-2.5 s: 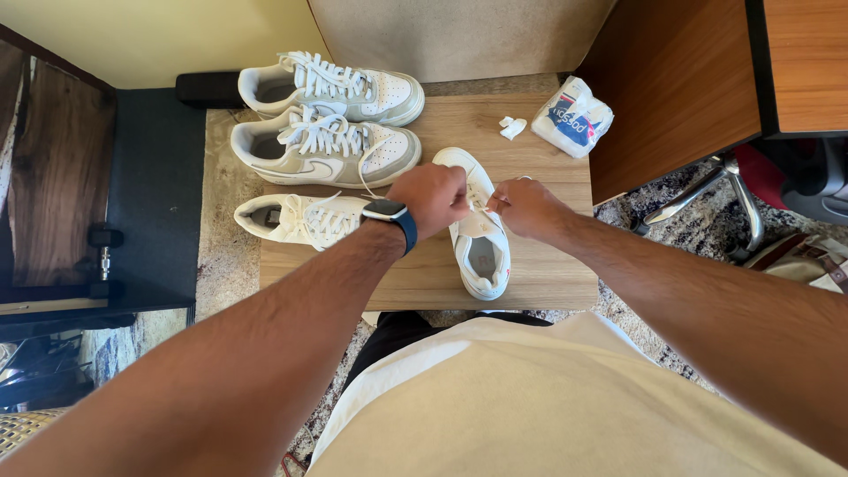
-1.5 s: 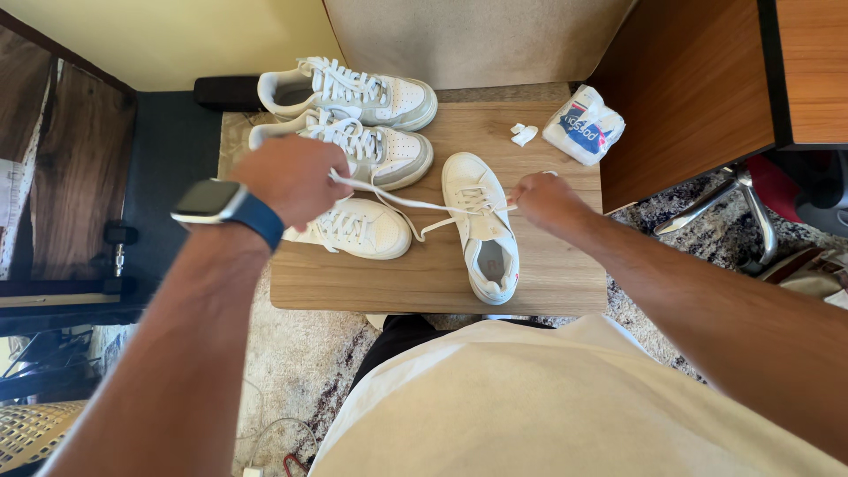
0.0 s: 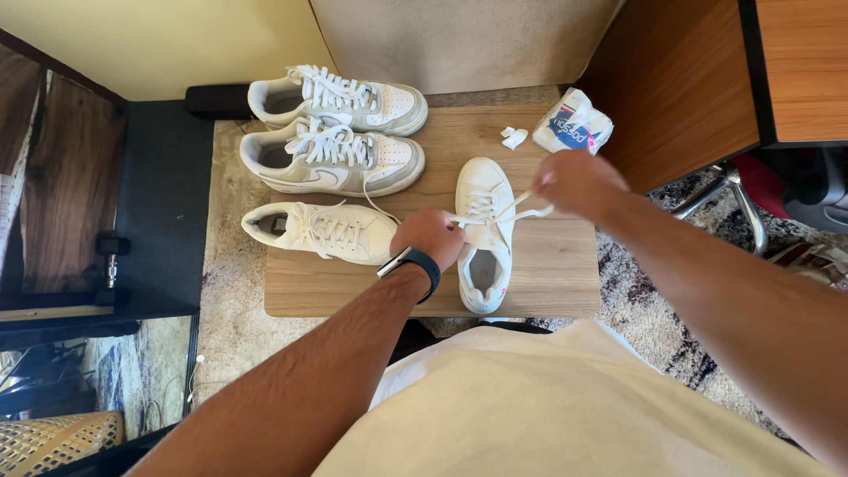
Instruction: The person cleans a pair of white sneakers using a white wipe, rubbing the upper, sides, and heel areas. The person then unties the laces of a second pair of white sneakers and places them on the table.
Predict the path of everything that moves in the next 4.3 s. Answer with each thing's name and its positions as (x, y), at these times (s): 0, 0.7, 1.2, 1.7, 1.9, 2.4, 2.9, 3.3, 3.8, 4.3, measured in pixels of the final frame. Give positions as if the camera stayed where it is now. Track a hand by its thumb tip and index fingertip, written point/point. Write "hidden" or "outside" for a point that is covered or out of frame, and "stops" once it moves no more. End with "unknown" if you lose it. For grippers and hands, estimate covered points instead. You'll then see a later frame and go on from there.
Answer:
white shoelace: (501, 212) (506, 214) (477, 209) (476, 213) (474, 213) (475, 208) (477, 203) (480, 200) (480, 204) (531, 188)
right hand: (540, 192)/(544, 191) (535, 218)/(537, 204) (471, 225)/(471, 219) (474, 229)/(472, 224) (471, 230)/(471, 222) (484, 221)/(486, 217) (471, 220)/(472, 193) (471, 213)/(479, 204) (489, 201)/(498, 187) (466, 227)/(471, 218)

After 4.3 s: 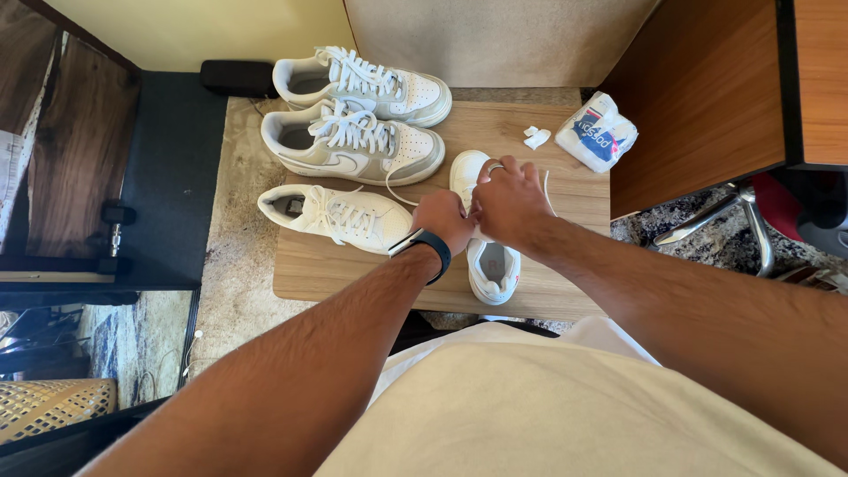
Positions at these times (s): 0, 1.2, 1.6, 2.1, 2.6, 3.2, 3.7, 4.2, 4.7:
white shoelace: (546, 189) (506, 209) (482, 204) (514, 201) (511, 168) (509, 182) (499, 194) (494, 201) (520, 185)
left hand: (475, 222)/(461, 222) (462, 226)/(458, 222) (468, 225)/(459, 224) (460, 225)/(455, 223) (481, 207)/(486, 202) (479, 209)/(484, 206) (489, 211)/(479, 202) (456, 210)/(459, 212) (501, 208)/(496, 204)
right hand: (478, 224)/(483, 216) (545, 186)/(554, 179) (475, 228)/(480, 217) (550, 181)/(567, 178) (498, 197)/(513, 199) (506, 209)/(512, 221) (509, 211)/(514, 209) (519, 205)/(523, 214) (515, 213)/(520, 219)

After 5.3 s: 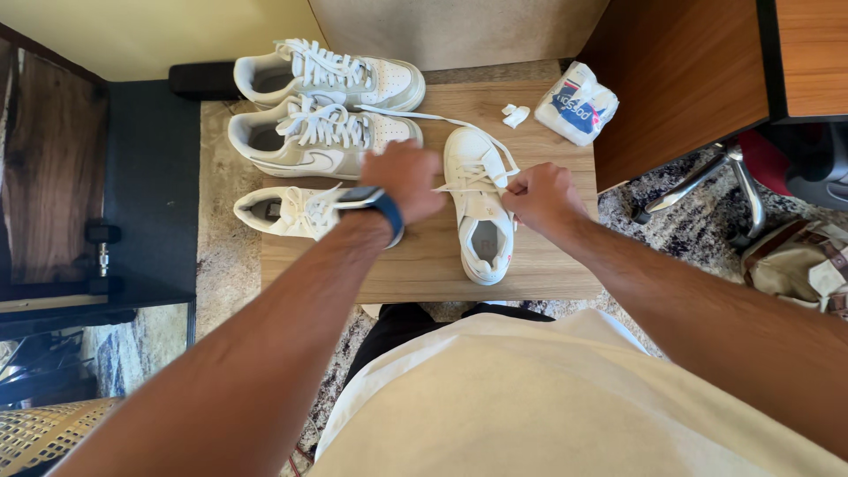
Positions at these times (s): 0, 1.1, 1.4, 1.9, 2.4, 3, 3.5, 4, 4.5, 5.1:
white shoelace: (466, 186) (455, 176) (468, 177) (434, 117) (473, 179) (443, 116) (490, 182) (442, 122) (442, 121) (483, 173)
left hand: (438, 197)/(432, 188) (355, 108)/(322, 100) (478, 194)/(450, 195) (467, 193)/(460, 195) (463, 195)/(454, 196) (467, 192)/(459, 195) (457, 199)/(452, 201) (465, 198)/(458, 199) (459, 198)/(454, 198) (458, 196)/(453, 198)
right hand: (505, 198)/(509, 201) (505, 196)/(516, 187) (487, 185)/(481, 177) (472, 190)/(477, 183) (498, 191)/(501, 181) (477, 195)/(481, 189) (514, 183)/(518, 176) (472, 201)/(473, 184) (476, 199)/(481, 194) (493, 186)/(490, 173)

